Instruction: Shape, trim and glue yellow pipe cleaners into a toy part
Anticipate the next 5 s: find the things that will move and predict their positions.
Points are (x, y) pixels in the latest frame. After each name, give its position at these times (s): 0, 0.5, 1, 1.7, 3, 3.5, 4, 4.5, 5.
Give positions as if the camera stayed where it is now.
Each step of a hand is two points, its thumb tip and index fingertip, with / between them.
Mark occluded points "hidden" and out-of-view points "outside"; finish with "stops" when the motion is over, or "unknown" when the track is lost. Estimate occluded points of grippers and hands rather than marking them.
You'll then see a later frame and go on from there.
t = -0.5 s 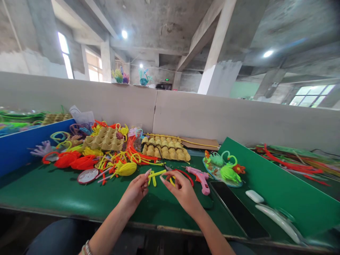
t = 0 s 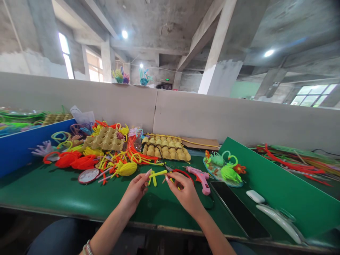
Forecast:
yellow pipe cleaner oval loop piece: (159, 174) (119, 150) (148, 165) (152, 167) (157, 168) (154, 166) (146, 159) (147, 160) (149, 162)
left hand: (149, 174)/(148, 177) (115, 158)/(114, 159) (140, 167)/(140, 166) (144, 170)/(142, 171) (148, 173)/(150, 172) (145, 170)/(146, 169) (138, 166)/(138, 165) (139, 166)/(139, 165) (141, 168)/(141, 167)
right hand: (167, 179)/(163, 176) (182, 171)/(180, 171) (179, 170)/(173, 166) (169, 190)/(168, 178) (166, 184)/(169, 177) (164, 195)/(166, 166) (162, 193)/(156, 203) (165, 219)/(155, 221) (158, 234)/(151, 205)

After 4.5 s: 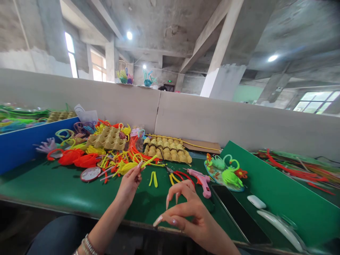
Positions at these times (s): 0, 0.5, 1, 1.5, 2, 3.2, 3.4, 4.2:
yellow pipe cleaner oval loop piece: (149, 161) (151, 162) (153, 164) (154, 165) (155, 166) (168, 174) (166, 177) (164, 195)
left hand: (141, 166)/(142, 165) (143, 168)/(143, 167) (144, 169)/(145, 168) (145, 170)/(146, 169) (146, 170)/(147, 168) (160, 187)/(161, 183) (153, 180)/(152, 174) (148, 183)/(152, 180)
right hand: (167, 219)/(157, 221) (160, 235)/(153, 206) (158, 225)/(158, 218) (161, 218)/(167, 227) (161, 220)/(167, 219) (169, 178)/(162, 176) (168, 180)/(161, 180) (166, 194)/(167, 202)

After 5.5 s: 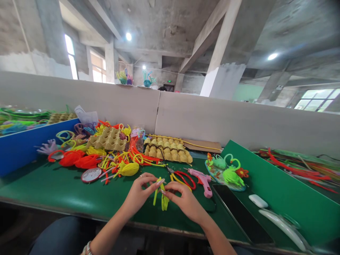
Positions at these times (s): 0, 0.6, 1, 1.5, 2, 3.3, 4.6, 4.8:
left hand: (160, 182)/(160, 183) (159, 177)/(158, 183) (154, 176)/(151, 186) (155, 184)/(155, 184) (156, 188)/(157, 189) (159, 182)/(162, 171) (157, 176)/(161, 190) (160, 178)/(168, 182)
right hand: (163, 191)/(162, 193) (159, 190)/(163, 202) (158, 190)/(157, 205) (163, 192)/(168, 208) (166, 196)/(176, 214) (165, 198)/(174, 212) (165, 194)/(176, 210) (163, 192)/(172, 209)

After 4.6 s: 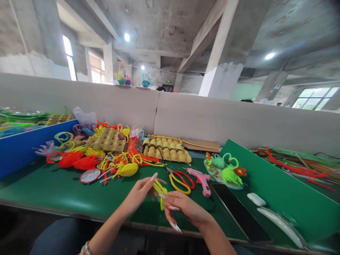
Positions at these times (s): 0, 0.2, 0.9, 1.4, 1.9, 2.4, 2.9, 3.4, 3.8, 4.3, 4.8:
yellow V-folded pipe cleaner: (158, 187) (159, 186) (156, 185) (155, 186) (155, 187) (155, 187) (155, 189) (155, 186) (155, 193) (153, 186) (154, 185)
left hand: (155, 176)/(160, 190) (158, 178)/(166, 181) (154, 175)/(159, 179) (155, 175)/(161, 181) (156, 177)/(161, 183) (157, 178)/(161, 183) (155, 176)/(161, 183) (154, 176)/(159, 181) (158, 180)/(161, 183) (153, 174)/(154, 177) (152, 173)/(153, 180)
right hand: (163, 194)/(175, 209) (161, 192)/(170, 208) (160, 190)/(164, 199) (161, 191)/(166, 204) (158, 194)/(158, 193) (158, 194)/(160, 198) (159, 194)/(167, 207) (158, 195)/(170, 207) (157, 200)/(168, 212) (160, 195)/(156, 194) (166, 190)/(159, 194)

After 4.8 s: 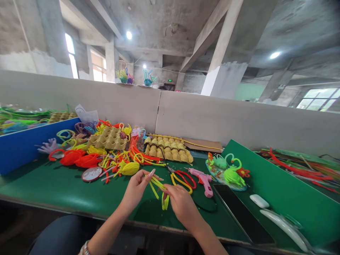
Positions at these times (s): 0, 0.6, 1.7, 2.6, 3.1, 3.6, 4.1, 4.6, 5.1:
yellow V-folded pipe cleaner: (156, 185) (156, 184) (157, 184) (157, 181) (155, 179) (155, 179) (153, 174) stops
pink hot glue gun: (203, 178) (203, 178) (203, 178) (203, 178) (202, 177) (200, 175) (202, 161) (180, 169) (180, 169)
left hand: (154, 173)/(155, 179) (156, 175)/(157, 172) (158, 175)/(157, 180) (155, 174)/(158, 175) (153, 172)/(157, 173) (153, 173)/(156, 174) (149, 169)/(151, 171) stops
right hand: (168, 190)/(160, 194) (167, 190)/(158, 189) (165, 188)/(158, 187) (167, 186)/(164, 177) (202, 178)/(210, 178) (198, 179)/(200, 180) (194, 168)/(200, 168) (180, 176)/(185, 173) (180, 176)/(183, 172)

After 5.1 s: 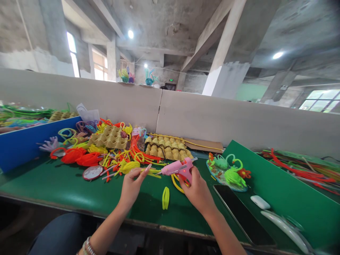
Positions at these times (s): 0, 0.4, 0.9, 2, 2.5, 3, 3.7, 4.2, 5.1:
yellow V-folded pipe cleaner: (153, 173) (153, 173) (153, 172) (152, 170) (151, 169) (145, 165) (150, 168) (155, 172) (156, 176)
pink hot glue gun: (181, 169) (181, 168) (183, 168) (183, 169) (184, 168) (206, 167) (199, 177) stops
left hand: (149, 169)/(151, 171) (149, 169)/(151, 171) (148, 168)/(151, 170) (146, 168)/(148, 170) (144, 166)/(145, 173) (139, 163)/(140, 167) (143, 166)/(144, 168) (148, 172)/(150, 169) (153, 174)/(156, 170)
right hand: (181, 175)/(184, 172) (182, 175)/(184, 171) (184, 175)/(187, 173) (183, 175)/(188, 173) (186, 174)/(188, 173) (199, 171)/(205, 176) (188, 172)/(193, 180) (154, 183)/(151, 177) (159, 180)/(156, 180)

